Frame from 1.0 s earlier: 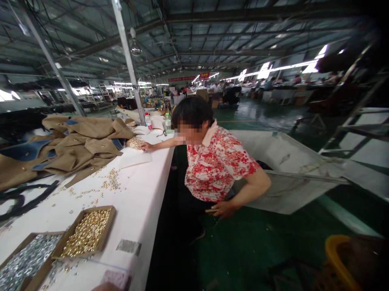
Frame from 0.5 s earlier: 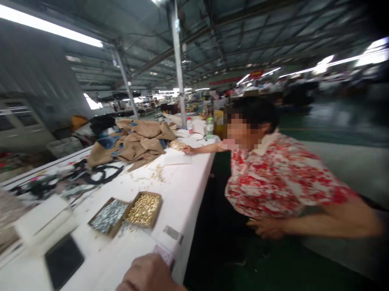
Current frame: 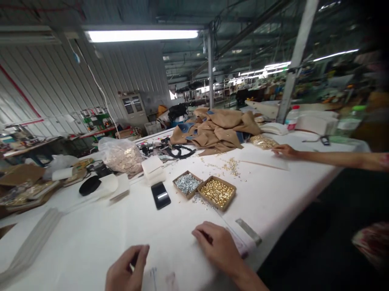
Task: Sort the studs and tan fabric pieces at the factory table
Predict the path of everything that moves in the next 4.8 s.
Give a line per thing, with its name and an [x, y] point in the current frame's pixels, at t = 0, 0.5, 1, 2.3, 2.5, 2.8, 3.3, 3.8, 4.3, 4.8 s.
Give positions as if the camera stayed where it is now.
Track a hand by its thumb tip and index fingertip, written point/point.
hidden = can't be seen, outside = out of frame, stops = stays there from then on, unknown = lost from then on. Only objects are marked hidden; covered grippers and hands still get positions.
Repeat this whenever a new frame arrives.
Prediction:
right hand: [195, 230]/[195, 235] [154, 206]/[164, 184] [155, 199]/[162, 184] [155, 202]/[161, 185] [155, 202]/[161, 186] stops

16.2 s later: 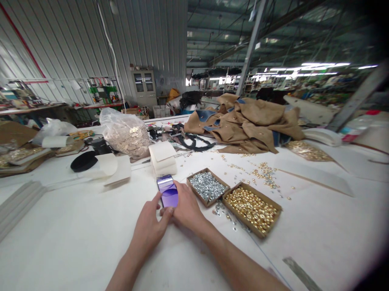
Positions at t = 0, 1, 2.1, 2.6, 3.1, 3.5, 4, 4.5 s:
left hand: [169, 206]/[161, 192] [169, 207]/[161, 192] [160, 196]/[165, 193] [165, 197]/[166, 193] [161, 197]/[167, 200] [157, 195]/[162, 192] [160, 196]/[164, 193] [161, 197]/[164, 192]
right hand: [167, 208]/[172, 182] [167, 208]/[172, 182] [173, 187]/[176, 166] unknown

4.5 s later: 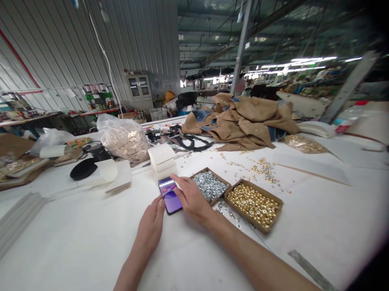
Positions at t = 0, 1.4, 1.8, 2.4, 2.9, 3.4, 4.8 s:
left hand: [163, 200]/[166, 195] [153, 200]/[161, 206] [155, 200]/[162, 204] [159, 199]/[165, 197] [158, 199]/[164, 197] [161, 199]/[165, 195] [163, 201]/[166, 196]
right hand: [176, 189]/[171, 176] [158, 194]/[160, 193] [173, 191]/[170, 195] [173, 193]/[168, 182] [172, 182]/[167, 177] [171, 184]/[167, 179] [172, 185]/[166, 180]

